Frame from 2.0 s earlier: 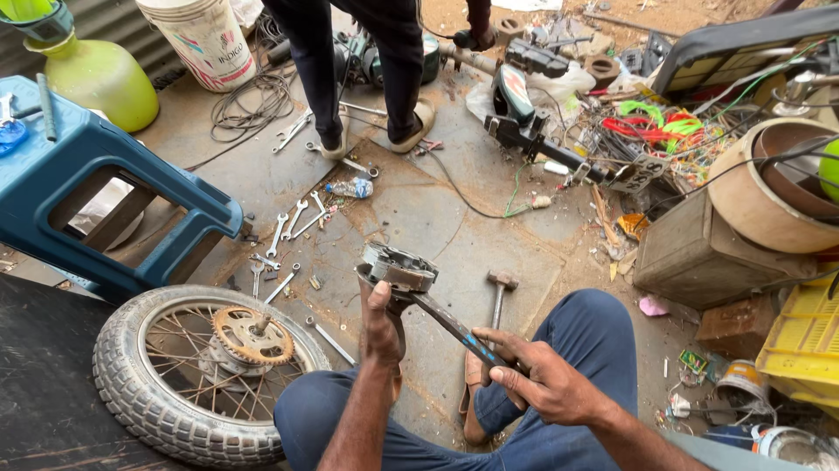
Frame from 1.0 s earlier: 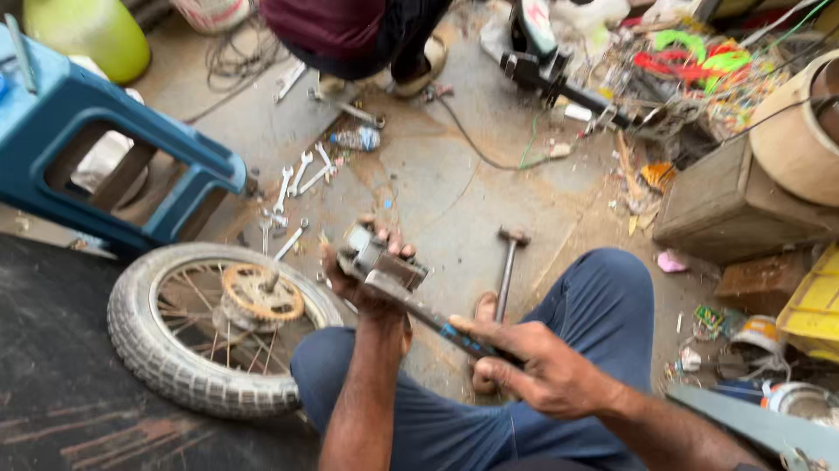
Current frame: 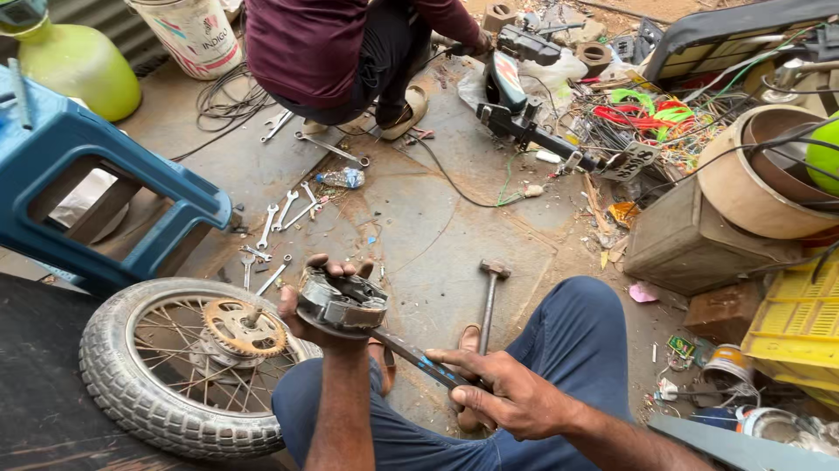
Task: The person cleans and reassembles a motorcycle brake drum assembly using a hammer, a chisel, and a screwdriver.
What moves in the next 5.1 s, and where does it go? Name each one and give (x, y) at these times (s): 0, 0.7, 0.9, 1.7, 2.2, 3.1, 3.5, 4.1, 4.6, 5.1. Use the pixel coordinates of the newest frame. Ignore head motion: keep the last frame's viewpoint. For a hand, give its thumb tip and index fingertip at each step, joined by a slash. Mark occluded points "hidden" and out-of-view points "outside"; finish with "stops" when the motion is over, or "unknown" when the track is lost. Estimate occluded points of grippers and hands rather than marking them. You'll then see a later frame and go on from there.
round metal brake shoe assembly: (341, 304) (330, 301) (340, 299) (336, 291) (345, 285) (337, 276) (334, 254) (343, 274) (337, 279) (335, 281)
steel chisel with blue paint: (427, 365) (416, 370) (423, 372) (445, 327) (425, 327) (384, 339) (388, 311) (392, 316) (385, 323) (385, 323)
left hand: (285, 291)/(320, 259) (275, 289)/(308, 258) (287, 286)/(318, 256) (285, 292)/(308, 261) (295, 284)/(332, 258) (316, 274)/(325, 262) (322, 252)/(299, 250) (316, 278)/(332, 270) (307, 283)/(329, 275) (307, 290)/(328, 279)
right hand: (457, 394)/(426, 352) (439, 394)/(421, 355) (441, 396)/(424, 357) (534, 367)/(489, 318) (470, 378)/(462, 341) (391, 371)/(391, 347) (392, 329)/(395, 309) (393, 338)/(399, 318) (389, 348)/(395, 326) (392, 348)/(396, 329)

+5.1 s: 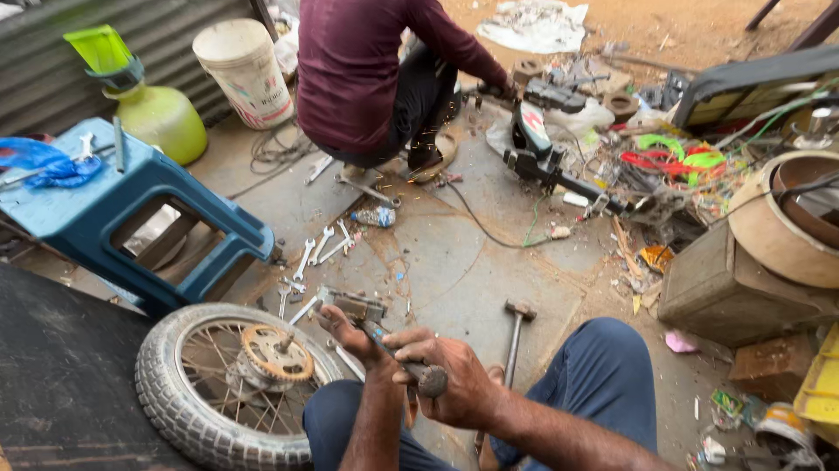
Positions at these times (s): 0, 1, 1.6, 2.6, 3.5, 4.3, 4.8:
steel chisel with blue paint: (395, 349) (393, 358) (390, 361) (394, 373) stops
left hand: (324, 313)/(345, 304) (318, 314)/(330, 305) (312, 308)/(329, 300) (313, 316)/(334, 294) (309, 317)/(337, 295) stops
right hand: (399, 375)/(404, 356) (391, 384)/(396, 369) (388, 391)/(397, 367) (386, 404)/(402, 385) (385, 401)/(396, 382) (385, 401)/(399, 380) (384, 408)/(400, 383)

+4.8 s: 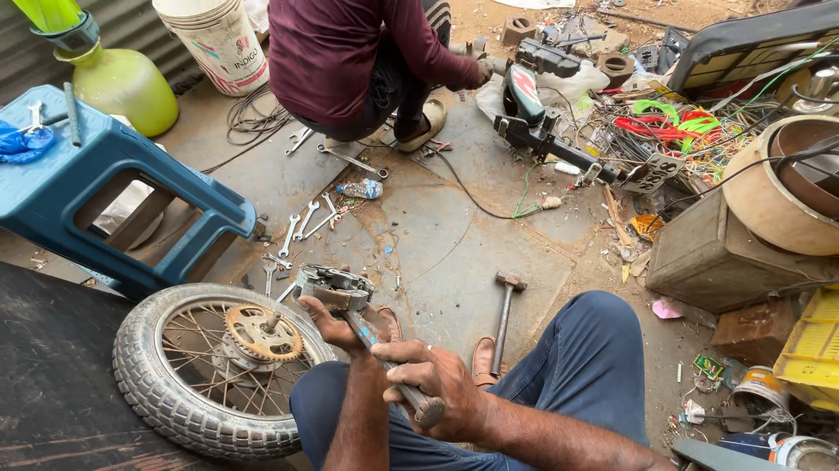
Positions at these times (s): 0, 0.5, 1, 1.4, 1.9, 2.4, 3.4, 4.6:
round metal brake shoe assembly: (334, 288) (323, 278) (330, 271) (328, 272) (327, 275) (329, 279) (307, 295) (324, 260)
steel chisel with blue paint: (387, 358) (378, 383) (366, 389) (362, 391) (361, 396) (365, 399) (349, 408) (399, 354)
left hand: (300, 302)/(328, 279) (284, 308)/(303, 256) (281, 305)/(307, 254) (284, 296)/(312, 244) (285, 298)/(313, 246) (285, 288)/(314, 237) (297, 274)/(328, 215) (290, 293)/(302, 234)
right hand: (381, 395)/(398, 370) (385, 450)/(384, 410) outside/(360, 433) outside/(355, 438) outside/(356, 440) outside/(361, 441) outside/(355, 462) (421, 376)/(400, 354)

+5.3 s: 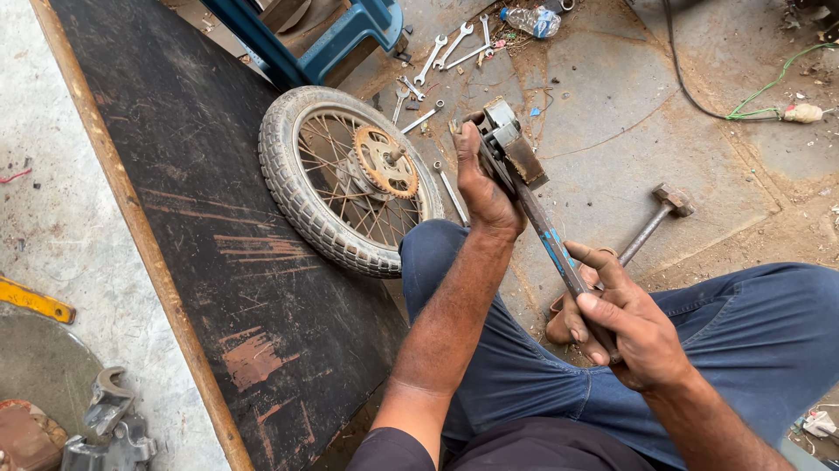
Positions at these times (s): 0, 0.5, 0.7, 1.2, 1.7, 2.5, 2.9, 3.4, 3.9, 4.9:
round metal brake shoe assembly: (505, 147) (490, 144) (496, 140) (499, 138) (505, 142) (516, 154) (520, 160) (515, 162) (517, 166) (540, 165)
steel chisel with blue paint: (561, 262) (573, 278) (586, 271) (576, 271) (570, 268) (561, 271) (559, 288) (557, 282) (554, 284) (584, 267)
left hand: (466, 131)/(489, 119) (427, 137)/(481, 113) (426, 136)/(496, 109) (428, 137)/(514, 98) (448, 141)/(502, 110) (476, 161)/(510, 126) (473, 159)/(513, 125) (472, 159)/(508, 129) (486, 157)/(513, 142) (518, 121)/(537, 140)
right hand: (585, 293)/(563, 249) (605, 340)/(591, 281) (607, 328)/(600, 272) (599, 335)/(592, 274) (594, 322)/(583, 265) (575, 315)/(568, 267) (575, 331)/(568, 282) (570, 322)/(565, 275) (569, 310)/(560, 272) (620, 302)/(631, 252)

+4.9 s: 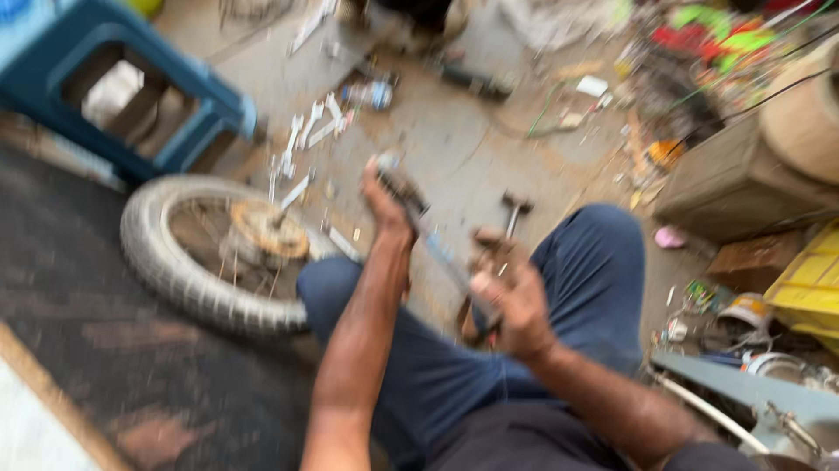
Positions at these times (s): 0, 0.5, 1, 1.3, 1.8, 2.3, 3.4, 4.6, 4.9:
round metal brake shoe assembly: (401, 191) (443, 200) (442, 187) (439, 202) (435, 242) (433, 229) hidden hidden hidden
steel chisel with blue paint: (450, 262) (468, 223) (459, 196) (455, 189) (440, 203) (433, 190) (428, 212) stops
metal-handled hammer: (510, 228) (510, 228) (510, 228) (510, 228) (510, 228) (510, 228) (486, 167) (466, 150) (470, 170)
left hand: (370, 159)/(392, 172) (413, 162)/(448, 181) (411, 158)/(462, 183) (420, 159)/(445, 177) (423, 216)/(445, 233) (422, 231)/(428, 239) (443, 199)/(438, 207) (447, 199)/(438, 202) (451, 196)/(442, 214)
right hand: (483, 279)/(481, 238) (517, 236)/(510, 185) (508, 184)/(485, 172) (477, 138)/(463, 141) (443, 160)/(440, 167) (436, 169)/(436, 175) (476, 175)/(479, 176) (480, 170)/(482, 174) (478, 188)/(484, 194)

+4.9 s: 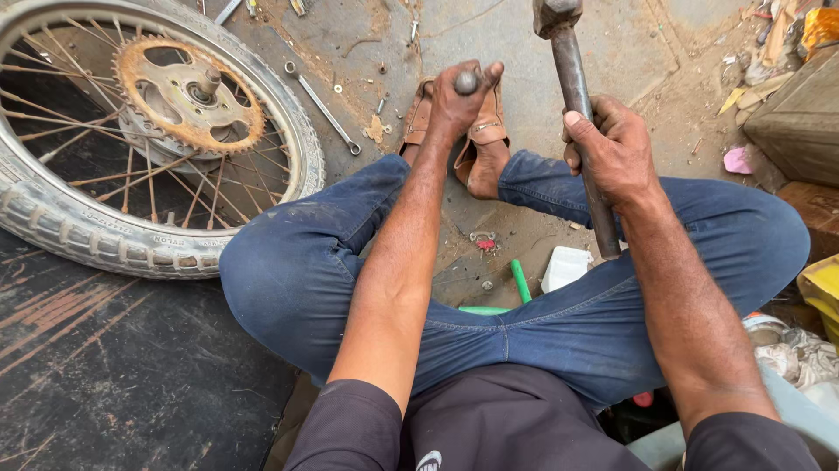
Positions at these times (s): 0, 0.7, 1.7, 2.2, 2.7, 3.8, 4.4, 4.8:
steel chisel with blue paint: (465, 84) hidden hidden (454, 88) (478, 73) (437, 72) (453, 74) (459, 77)
metal-handled hammer: (577, 105) (533, 107) (505, 78) (486, 62) (531, 59) (530, 72) (518, 30) (552, 13)
left hand: (502, 74)/(477, 95) (480, 84)/(473, 83) (478, 82)/(475, 85) (472, 83)/(466, 79) (484, 72)/(468, 56) (468, 71)/(468, 66) (473, 64)/(469, 82) (479, 74)/(471, 89)
right hand: (567, 114)/(569, 122) (539, 134)/(554, 99) (482, 102)/(452, 63) (479, 84)/(457, 39) (524, 94)/(512, 48) (522, 87)/(519, 42) (494, 54)/(467, 17) (510, 35)/(486, 19)

